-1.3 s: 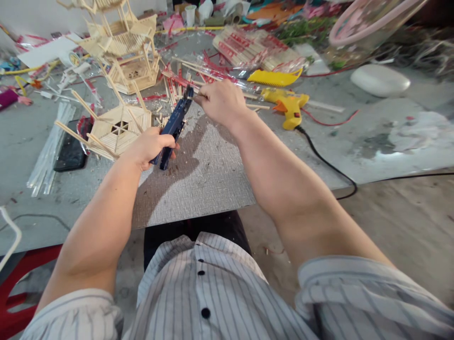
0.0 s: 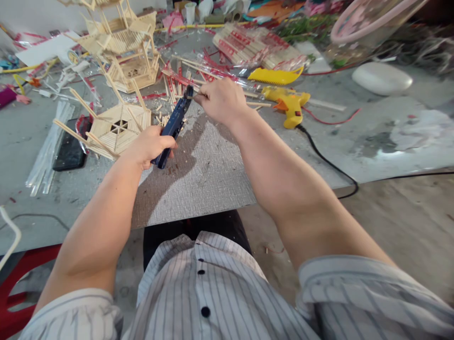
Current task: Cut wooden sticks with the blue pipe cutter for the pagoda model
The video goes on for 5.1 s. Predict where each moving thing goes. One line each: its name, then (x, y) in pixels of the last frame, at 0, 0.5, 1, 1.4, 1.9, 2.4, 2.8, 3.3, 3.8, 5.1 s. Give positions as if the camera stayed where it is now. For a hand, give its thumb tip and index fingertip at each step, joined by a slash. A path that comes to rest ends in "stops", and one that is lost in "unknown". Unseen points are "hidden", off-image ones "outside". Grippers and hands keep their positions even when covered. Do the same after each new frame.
blue pipe cutter: (176, 120) (175, 124) (174, 121) (177, 109) (175, 113) (174, 114) (174, 113) (175, 111) (174, 100) (188, 90)
wooden stick: (221, 94) (221, 99) (218, 92) (220, 87) (212, 89) (211, 89) (212, 89) (214, 86) (217, 61) (158, 134)
left hand: (176, 146)/(175, 145) (179, 147)/(176, 145) (176, 146)/(173, 146) (173, 143)/(171, 136) unknown
right hand: (198, 98)/(195, 106) (195, 100)/(193, 106) (192, 98)/(191, 105) (192, 84)/(193, 93) (156, 122)/(165, 132) (159, 125)/(167, 133) (158, 125)/(166, 135) (157, 121)/(166, 132) (156, 120)/(167, 121) (188, 100)/(182, 91)

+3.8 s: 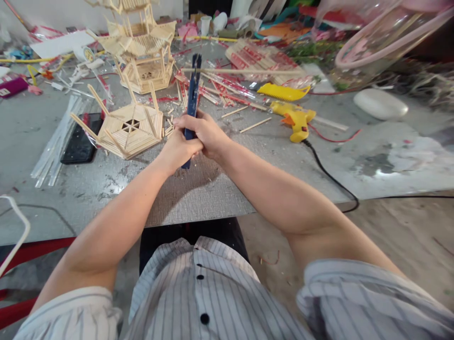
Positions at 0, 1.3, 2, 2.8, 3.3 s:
blue pipe cutter: (192, 104) (205, 96) stops
wooden stick: (240, 72) (173, 134) (158, 131) (173, 142) (174, 137)
left hand: (201, 146)/(201, 137) (177, 113)/(192, 111) (168, 109)/(184, 103) (186, 128)/(188, 129) (183, 119)/(184, 126)
right hand: (173, 121)/(184, 123) (204, 105)/(199, 96) unknown

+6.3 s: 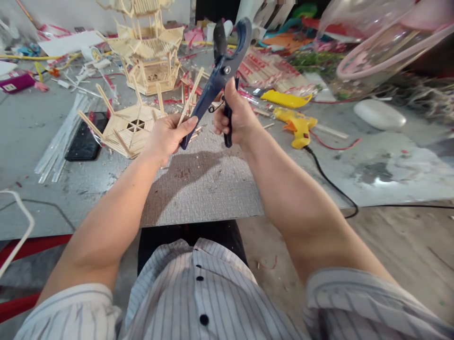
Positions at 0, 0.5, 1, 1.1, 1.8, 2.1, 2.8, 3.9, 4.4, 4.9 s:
blue pipe cutter: (221, 83) (221, 77) (231, 77) (232, 77) (206, 98) (204, 99) (204, 98) (224, 143) (221, 143) (252, 71)
wooden stick: (186, 110) (191, 102) (186, 98) (186, 99) (186, 98) (186, 99) (185, 99) (192, 137) (192, 135) (190, 113)
left hand: (200, 114)/(189, 131) (202, 120)/(193, 133) (183, 109)/(178, 122) (182, 110)/(176, 122) (178, 110)/(176, 118) (179, 111)/(176, 116) (176, 110)/(176, 116) (185, 141)/(188, 145) (184, 141)/(187, 144) (183, 123)/(187, 124)

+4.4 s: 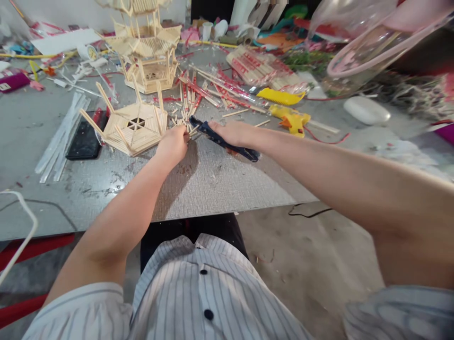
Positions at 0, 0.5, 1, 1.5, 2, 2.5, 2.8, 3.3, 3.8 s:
blue pipe cutter: (221, 139) (251, 68) (213, 107) (211, 111) stops
wooden stick: (193, 132) (191, 109) (196, 108) (199, 109) (198, 109) (198, 106) (197, 108) (201, 98) (203, 108)
left hand: (185, 137)/(188, 141) (184, 120)/(188, 121) (190, 116)/(193, 119) (194, 115)/(196, 119) (194, 114)/(196, 119) (193, 115)/(193, 115) (195, 113)/(193, 119) (198, 109)/(192, 127) (199, 115)/(195, 124)
right hand: (206, 121)/(222, 146) (231, 94)/(231, 95) (217, 128)/(214, 101) (215, 130)/(209, 108) (215, 129)/(210, 111) (214, 128)/(212, 118) (213, 128)/(211, 115) (214, 134)/(204, 109) (212, 131)/(207, 107)

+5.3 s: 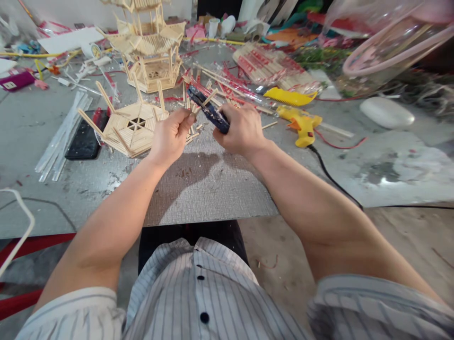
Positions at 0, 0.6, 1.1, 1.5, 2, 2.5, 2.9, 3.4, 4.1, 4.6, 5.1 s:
blue pipe cutter: (211, 111) (211, 111) (212, 112) (213, 113) (212, 113) (210, 112) (223, 135) (223, 149) (223, 149) (221, 126) (214, 118)
wooden stick: (201, 108) (203, 107) (202, 108) (202, 109) (203, 108) (200, 107) (194, 125) (192, 137) (194, 136) (197, 112) (200, 107)
left hand: (196, 116)/(192, 128) (197, 117)/(196, 121) (199, 116)/(197, 126) (200, 116)/(198, 124) (198, 115)/(199, 122) (195, 115)/(195, 119) (188, 132)/(191, 135) (186, 143)/(190, 146) (186, 142)/(190, 145) (192, 123)/(194, 129) (195, 116)/(196, 127)
right hand: (215, 130)/(213, 121) (213, 133)/(207, 108) (213, 134)/(208, 108) (214, 133)/(210, 110) (214, 131)/(211, 113) (214, 131)/(214, 122) (201, 131)/(222, 149) (197, 129)/(216, 156) (197, 130)/(217, 154) (218, 144)/(217, 139) (220, 140)/(213, 114)

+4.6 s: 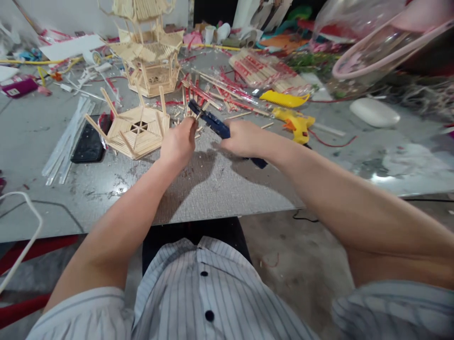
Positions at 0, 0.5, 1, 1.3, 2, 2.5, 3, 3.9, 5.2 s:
blue pipe cutter: (221, 128) (215, 121) (217, 121) (217, 122) (217, 122) (217, 122) (225, 131) (228, 153) (208, 106)
wooden stick: (199, 115) (202, 111) (207, 112) (206, 113) (207, 113) (207, 114) (200, 122) (197, 138) (210, 153)
left hand: (194, 126)/(196, 132) (198, 119)/(198, 129) (199, 122)/(200, 126) (201, 122)/(200, 127) (202, 122)/(201, 127) (202, 122)/(201, 128) (195, 127)/(195, 130) (191, 144)/(191, 143) (208, 156)/(205, 160)
right hand: (219, 145)/(218, 141) (221, 141)/(214, 117) (224, 141)/(219, 121) (225, 142)/(220, 122) (224, 142)/(220, 122) (225, 142)/(220, 124) (210, 136)/(225, 142) (202, 134)/(220, 160) (208, 105)/(197, 111)

